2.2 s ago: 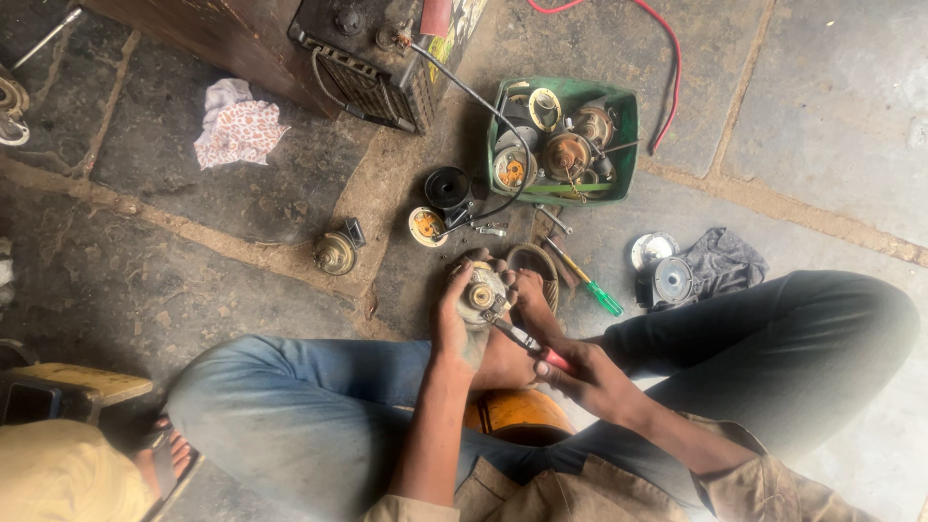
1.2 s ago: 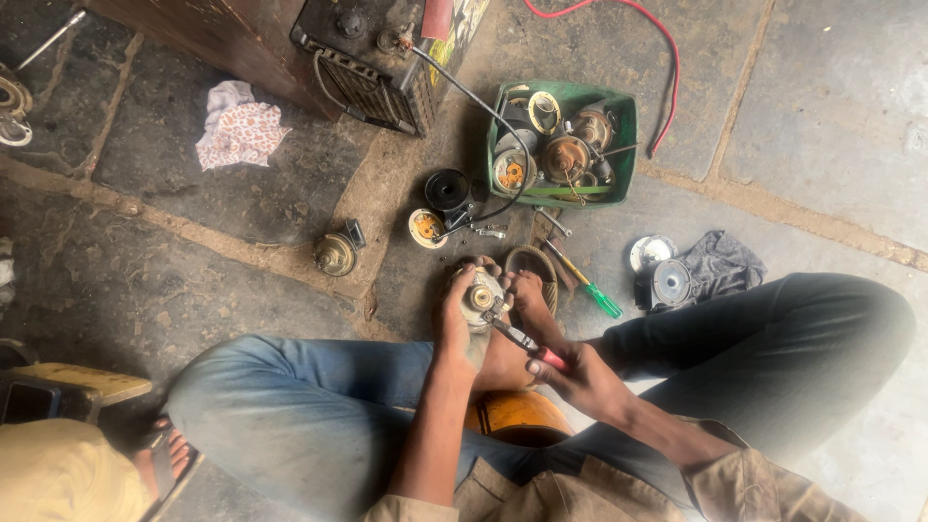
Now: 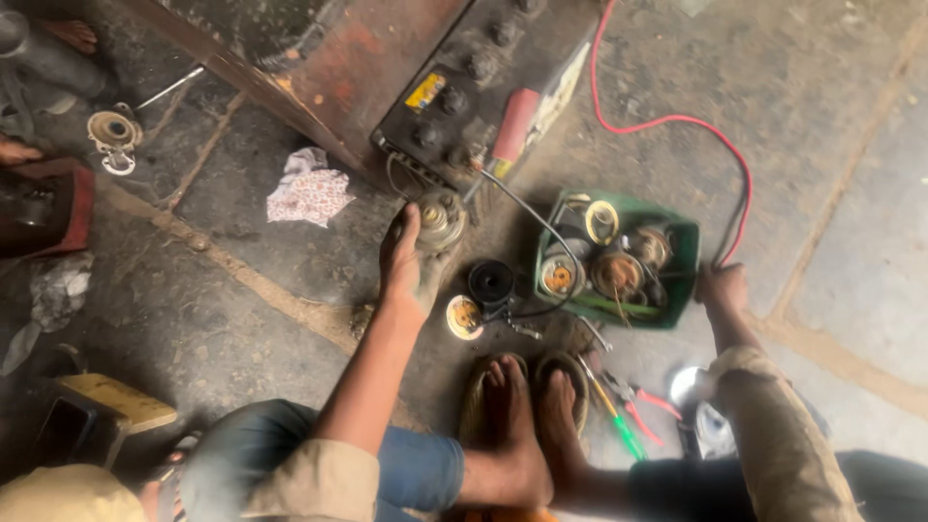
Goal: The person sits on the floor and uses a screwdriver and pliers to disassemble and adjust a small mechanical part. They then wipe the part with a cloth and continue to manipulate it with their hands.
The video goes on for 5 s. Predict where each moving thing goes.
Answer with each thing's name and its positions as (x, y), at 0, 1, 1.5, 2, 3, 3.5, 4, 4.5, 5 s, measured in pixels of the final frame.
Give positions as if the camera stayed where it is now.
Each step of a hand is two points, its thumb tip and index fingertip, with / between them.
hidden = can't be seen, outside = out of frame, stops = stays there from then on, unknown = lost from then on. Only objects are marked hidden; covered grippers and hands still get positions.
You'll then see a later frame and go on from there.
round metal horn housing: (438, 220) (448, 146) (450, 144) (451, 141) stops
red cable: (696, 122) (765, 133) (733, 137) (708, 162) (710, 162) (714, 159) (719, 158) (724, 152) (728, 150)
left hand: (412, 210)/(421, 201) (454, 153)/(449, 114) (461, 152)/(452, 112) (461, 150)/(450, 109) (458, 148)/(452, 110) stops
right hand: (696, 243)/(724, 263) (635, 143)/(639, 142) (547, 126)/(557, 128) (514, 135)/(514, 132) (516, 130)/(515, 128) (517, 129)/(516, 129) (518, 126)/(513, 128) stops

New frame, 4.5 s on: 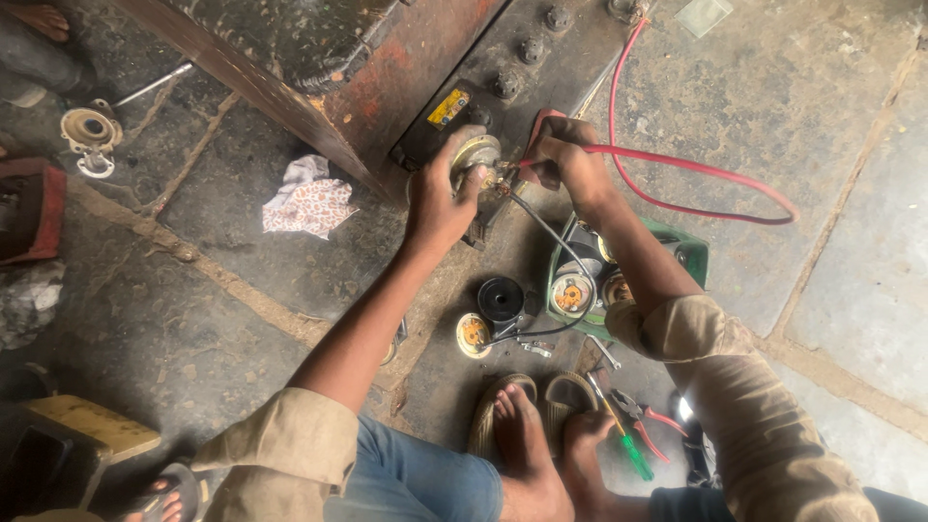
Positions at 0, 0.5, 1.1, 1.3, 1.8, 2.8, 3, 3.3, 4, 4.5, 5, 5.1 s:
round metal horn housing: (476, 160) (476, 159) (477, 159) (476, 158) (484, 170) hidden hidden hidden hidden (460, 399) (528, 372) (538, 392)
green-handled screwdriver: (624, 434) (624, 434) (624, 434) (624, 434) (624, 434) (629, 456) (716, 411) (712, 413) (701, 416) (694, 421) (684, 441) (705, 450)
red cable: (761, 191) (765, 189) (760, 201) (760, 201) (747, 173) stops
left hand: (483, 170)/(481, 130) (484, 171)/(482, 128) (484, 171)/(481, 130) (487, 170)/(482, 126) (494, 187)/(488, 141) (488, 385)/(491, 370) (492, 384)/(491, 369) (500, 383)/(486, 364) (534, 342)/(528, 339) (461, 411)/(464, 375) (531, 366)/(531, 340) (532, 380)/(555, 368)
right hand: (542, 151)/(536, 150) (539, 148)/(534, 148) (540, 148)/(533, 147) (540, 145)/(534, 148) (745, 310)/(742, 309) (595, 405)/(609, 399) (681, 380)/(699, 386) (712, 406)/(732, 417) (671, 377)/(681, 389) (673, 384)/(676, 390) (683, 442)/(699, 441) (709, 445)/(724, 452)

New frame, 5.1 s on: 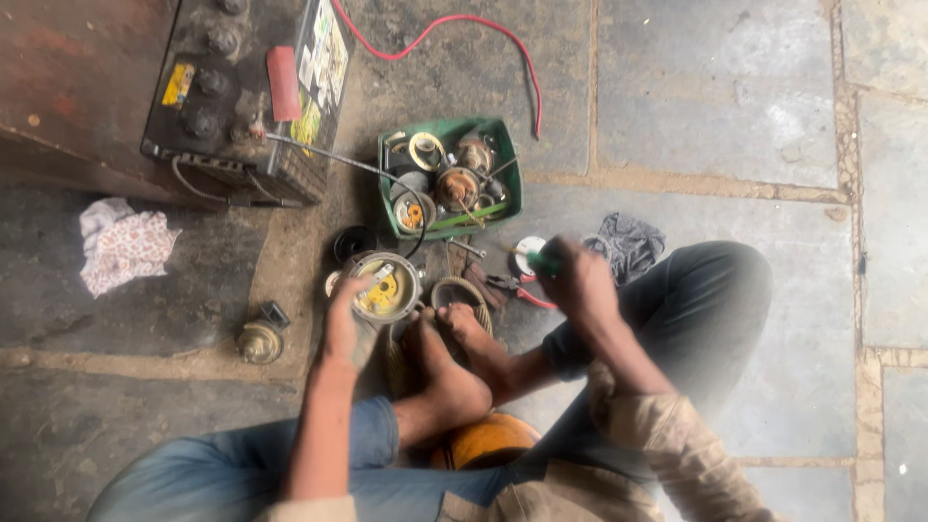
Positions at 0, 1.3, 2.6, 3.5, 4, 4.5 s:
round metal horn housing: (383, 286) (372, 305) (393, 302) (394, 309) (378, 304) (378, 303)
green-handled screwdriver: (528, 261) (457, 243) (435, 317) (431, 293) (434, 291) (400, 274)
left hand: (367, 276)/(393, 261) (327, 298)/(367, 264) (360, 285)/(379, 277) (362, 298)/(382, 284) (348, 293)/(363, 278) (343, 295)/(347, 274)
right hand: (534, 257)/(549, 257) (462, 212)/(472, 206) (395, 331)/(421, 334) (406, 310)/(421, 304) (390, 288)/(410, 304) (361, 296)/(370, 282)

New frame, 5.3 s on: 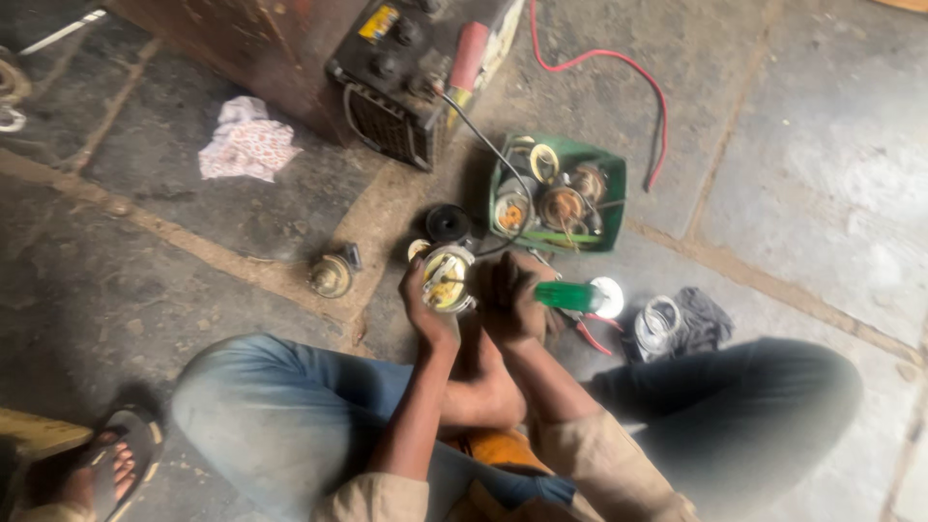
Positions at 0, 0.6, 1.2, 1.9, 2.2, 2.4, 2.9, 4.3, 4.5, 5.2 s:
round metal horn housing: (447, 278) (463, 281) (486, 285) (468, 283) (467, 280) (467, 287) (465, 285) (444, 279) (440, 278) (467, 283)
green-handled screwdriver: (539, 293) (527, 366) (513, 411) (555, 366) (567, 373) (562, 362) (562, 364) (540, 372) (535, 360) (541, 322)
left hand: (414, 270)/(416, 256) (428, 261)/(451, 252) (468, 271)/(467, 253) (453, 274)/(475, 250) (451, 279)/(471, 250) (457, 281)/(479, 259) (451, 268)/(472, 253) (411, 255)/(443, 244) (403, 257)/(438, 244) (435, 257)/(453, 249)
right hand: (542, 258)/(516, 283) (495, 328)/(500, 344) (501, 411)/(501, 375) (534, 359)/(530, 334) (539, 360)/(539, 331) (532, 346)/(535, 326) (534, 339)/(528, 325) (521, 353)/(513, 325) (518, 342)/(516, 325) (514, 305)/(510, 294)

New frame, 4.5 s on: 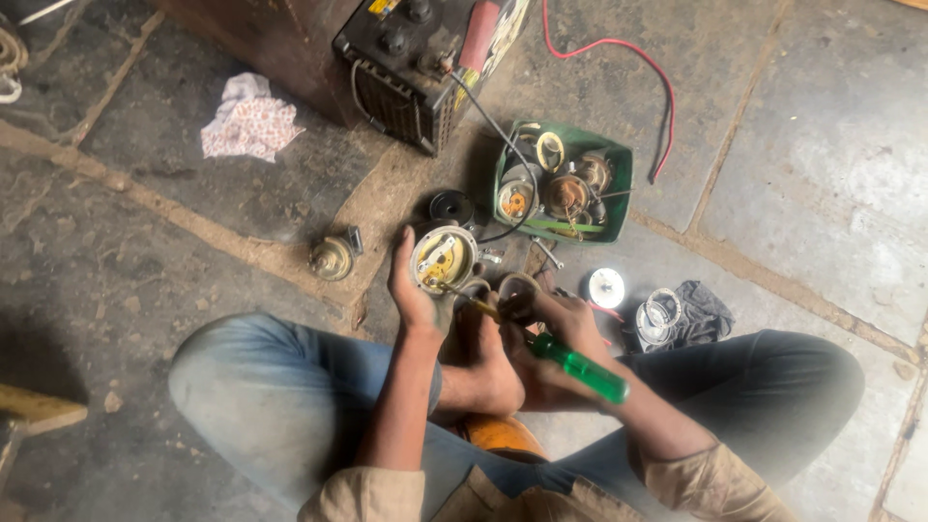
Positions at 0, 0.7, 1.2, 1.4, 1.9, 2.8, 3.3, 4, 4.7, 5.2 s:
round metal horn housing: (442, 260) (469, 266) (448, 259) (447, 264) (432, 268) (446, 225) (584, 415) (445, 280) (431, 278) (431, 278)
green-handled screwdriver: (536, 342) (550, 295) (532, 348) (542, 354) (555, 366) (581, 359) (648, 318) (587, 314) stops
shiny metal diaphragm disc: (605, 287) (605, 287) (605, 287) (605, 287) (605, 287) (605, 287) (605, 287) (605, 287) (528, 278) (482, 300)
left hand: (406, 236)/(441, 226) (437, 239)/(456, 233) (395, 240)/(449, 225) (405, 252)/(434, 222) (387, 249)/(417, 240) (421, 204)/(447, 201) (496, 293)/(496, 275) (450, 254)/(439, 262) (523, 257)/(525, 252) (479, 263)/(497, 274)
right hand: (520, 323)/(519, 306) (517, 287)/(513, 275) (496, 341)/(494, 318) (501, 347)/(502, 325) (508, 342)/(520, 321) (538, 336)/(538, 319) (600, 312)/(595, 299) (581, 302)/(587, 309) (526, 292)/(530, 275) (706, 311)/(714, 310)

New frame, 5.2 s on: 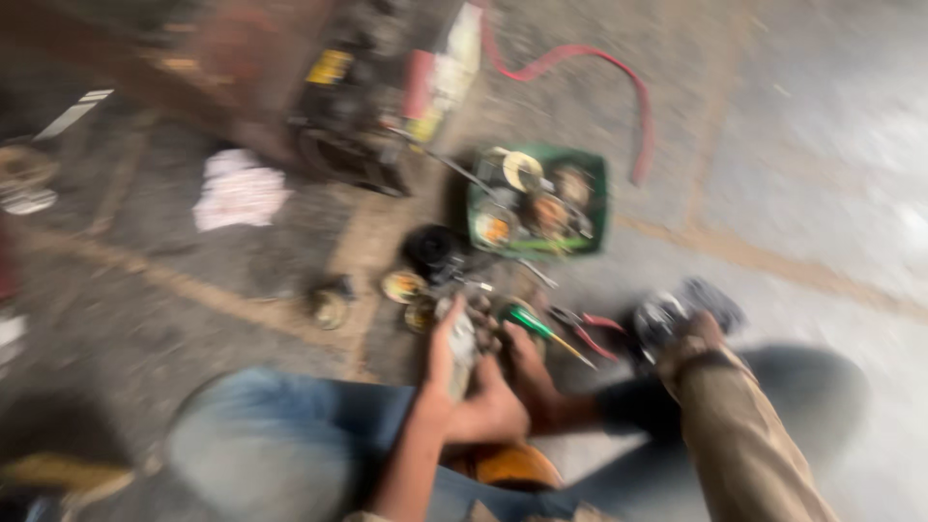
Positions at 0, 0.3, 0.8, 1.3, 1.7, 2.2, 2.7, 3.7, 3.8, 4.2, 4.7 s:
dark grey cloth: (710, 306) (706, 258) (601, 281) (561, 303) (593, 356) (582, 345) (537, 350) (516, 364) (521, 364) (555, 373) (496, 393)
shiny metal diaphragm disc: (464, 336) (452, 338) (484, 340) (458, 345) (487, 364) (475, 382) (456, 339) (468, 362) (472, 357) (437, 344) (438, 329)
left hand: (459, 299)/(479, 306) (443, 298)/(464, 312) (514, 329)/(520, 306) (455, 349)/(485, 308) (501, 370)/(521, 321) (497, 362)/(518, 332) (435, 328)/(470, 303) (462, 354)/(493, 304) (480, 366)/(495, 307) (399, 326)/(464, 288) (418, 317)/(452, 293)
right hand: (712, 309)/(721, 307) (704, 232)/(715, 231) (629, 271)/(627, 265) (574, 308)/(552, 298) (571, 338)/(559, 312) (594, 309)/(564, 304) (547, 310)/(515, 299) (477, 362)/(477, 321) (479, 385)/(475, 338) (528, 352)/(510, 327) (453, 393)/(442, 365)

